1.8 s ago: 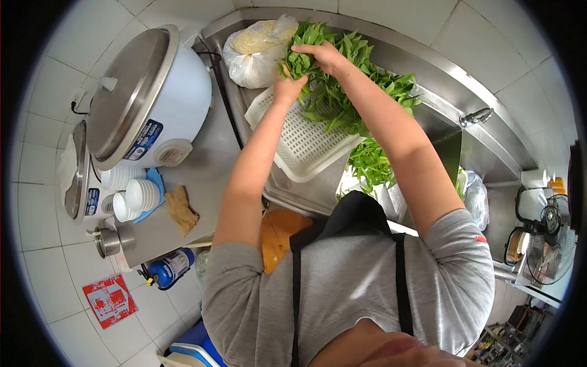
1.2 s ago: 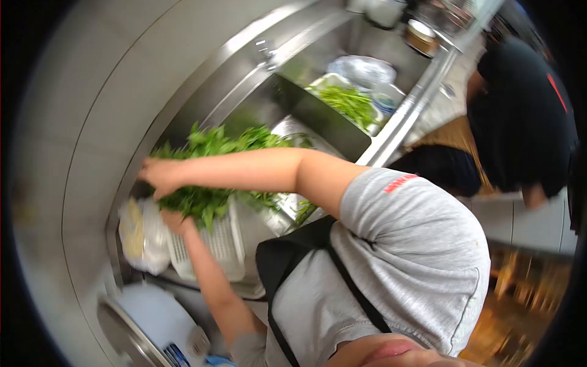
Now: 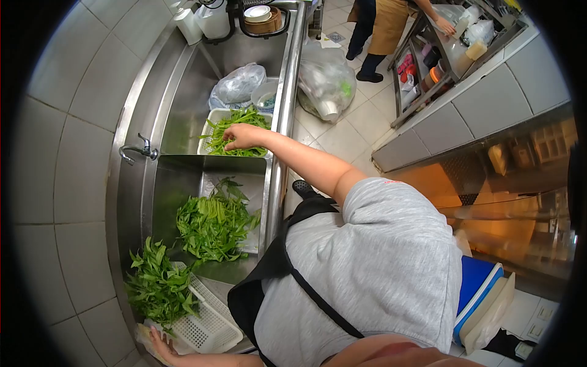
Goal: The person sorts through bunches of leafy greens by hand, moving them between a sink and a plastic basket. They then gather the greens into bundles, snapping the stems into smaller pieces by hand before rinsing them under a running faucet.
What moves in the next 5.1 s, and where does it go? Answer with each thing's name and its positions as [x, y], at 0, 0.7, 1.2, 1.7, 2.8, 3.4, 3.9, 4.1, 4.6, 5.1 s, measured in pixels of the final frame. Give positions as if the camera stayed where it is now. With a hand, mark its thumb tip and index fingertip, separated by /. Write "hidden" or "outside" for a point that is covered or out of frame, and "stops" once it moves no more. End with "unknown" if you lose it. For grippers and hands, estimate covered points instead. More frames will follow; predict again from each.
left hand: [150, 322]/[152, 331] [198, 221]/[186, 213] [226, 235]/[214, 233] [224, 241]/[213, 242] [223, 248]/[214, 247] [222, 246]/[215, 246] [225, 247]/[217, 247] [222, 248]/[215, 248] [216, 248]/[204, 247] [222, 252]/[215, 253]
right hand: [226, 149]/[226, 138] [244, 136]/[244, 133] [242, 136]/[239, 130] [386, 68]/[397, 66] [404, 92]/[421, 90] [407, 107]/[424, 105] [407, 100]/[420, 101] [391, 75]/[393, 76] [341, 10]/[338, 4] [349, 12]/[343, 3]

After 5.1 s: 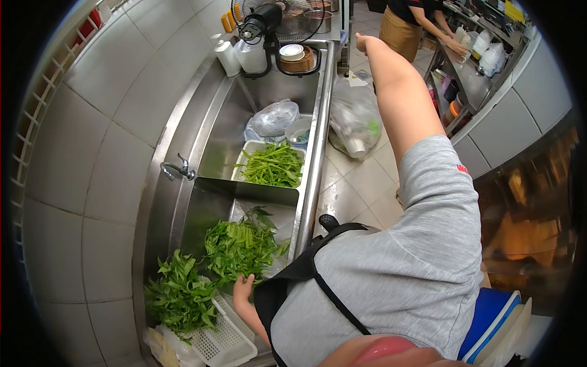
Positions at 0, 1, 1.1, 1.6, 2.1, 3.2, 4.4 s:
right hand: [373, 53]/[368, 44] [356, 42]/[367, 52] [357, 44]/[367, 53] [356, 54]/[359, 49] [387, 163]/[391, 163] [297, 106]/[301, 102] [241, 190]/[237, 179]

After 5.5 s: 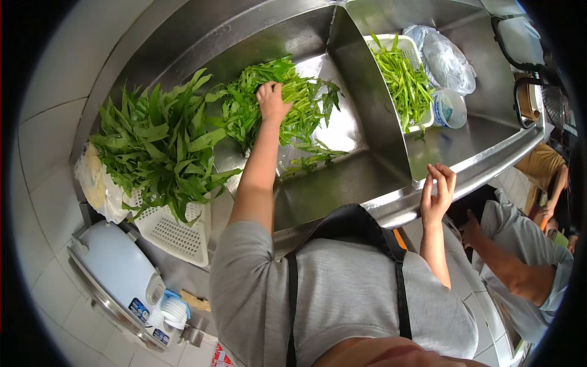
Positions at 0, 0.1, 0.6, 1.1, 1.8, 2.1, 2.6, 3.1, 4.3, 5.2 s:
bundle of long-stemmed water spinach: [280, 103] [278, 104] [281, 110] [276, 114] [270, 118] [279, 110] [284, 106] [287, 106] [294, 111] [314, 145]
left hand: [290, 98]/[282, 83] [288, 99]/[278, 83] [281, 117]/[274, 94] [279, 123]/[276, 106] [263, 115]/[253, 107] [270, 106]/[264, 96] [286, 98]/[265, 79] [287, 97]/[287, 96] [279, 98]/[261, 88] [315, 130]/[320, 122]
right hand: [431, 174]/[431, 165] [431, 173]/[431, 164] [330, 123]/[328, 108] [292, 90]/[280, 72] [264, 78]/[254, 68] [320, 82]/[321, 86] [333, 95]/[313, 101] [299, 104]/[299, 105] [309, 105]/[312, 110] [345, 116]/[361, 120]

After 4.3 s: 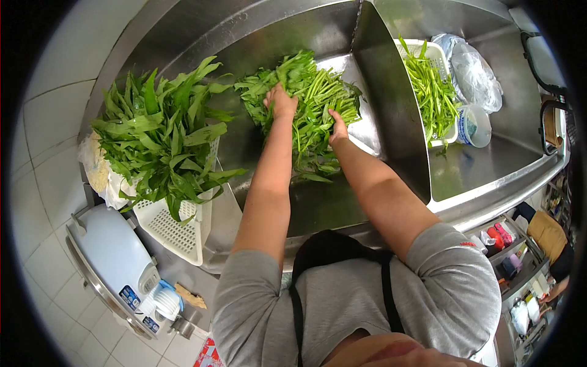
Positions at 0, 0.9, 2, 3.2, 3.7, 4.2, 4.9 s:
bundle of long-stemmed water spinach: [312, 112] [330, 150] [328, 149] [345, 149] [333, 168] [373, 165] [349, 206]
left hand: [296, 96]/[278, 83] [332, 134]/[338, 126] [316, 134]/[327, 119] [340, 129]/[341, 117] [325, 150]/[330, 140] [283, 142]/[282, 139] [330, 209]/[301, 173]
right hand: [328, 107]/[331, 113] [366, 122]/[382, 128] [351, 131]/[344, 137] [360, 129]/[358, 122] [336, 125]/[334, 115] [472, 93]/[467, 70] [367, 123]/[365, 95]

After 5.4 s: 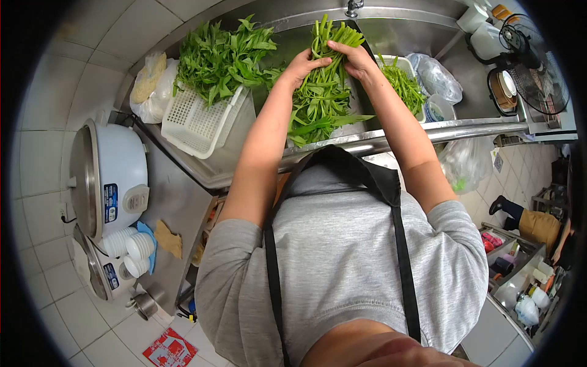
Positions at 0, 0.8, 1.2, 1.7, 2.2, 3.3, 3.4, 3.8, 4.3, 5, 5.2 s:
bundle of long-stemmed water spinach: [326, 81] [341, 72] [336, 71] [343, 70] [349, 73] [339, 74] [339, 76] [321, 67] [317, 68] [315, 72] [318, 73]
left hand: [330, 58]/[327, 49] [323, 28]/[326, 32] [330, 32]/[323, 31] [320, 31]/[315, 31] [314, 33]/[309, 33] [354, 51]/[341, 25] [343, 47]/[335, 32] [300, 28]/[299, 31] [310, 34]/[297, 38] [307, 34]/[296, 39] [312, 34]/[301, 39]
right hand: [330, 40]/[328, 37] [342, 38]/[341, 29] [338, 35]/[337, 28] [384, 32]/[384, 28] [417, 36]/[419, 33] [322, 31]/[322, 25] [326, 33]/[322, 25] [356, 43]/[360, 33] [337, 58]/[337, 54] [340, 49]/[336, 44] [327, 53]/[324, 48]

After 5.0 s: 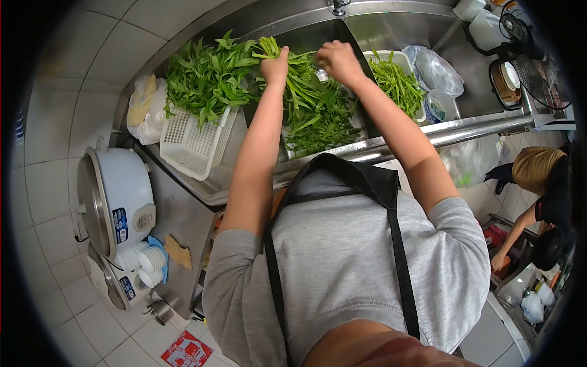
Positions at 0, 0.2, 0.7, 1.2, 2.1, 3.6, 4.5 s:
bundle of long-stemmed water spinach: [301, 84] [305, 85] [302, 87] [308, 88] [304, 77] [316, 90] [310, 88]
single water spinach stalk: hidden hidden hidden [339, 46] [385, 32] hidden hidden
left hand: [288, 45]/[279, 50] [293, 45]/[284, 50] [279, 51]/[277, 58] [289, 52]/[282, 58] [265, 56]/[265, 54] [313, 56]/[305, 50] [290, 54]/[288, 52]
right hand: [324, 58]/[320, 53] [311, 64]/[307, 59] [315, 67]/[310, 63] [308, 61]/[309, 58] [392, 9]/[389, 5] [322, 62]/[320, 48] [406, 21]/[409, 22]

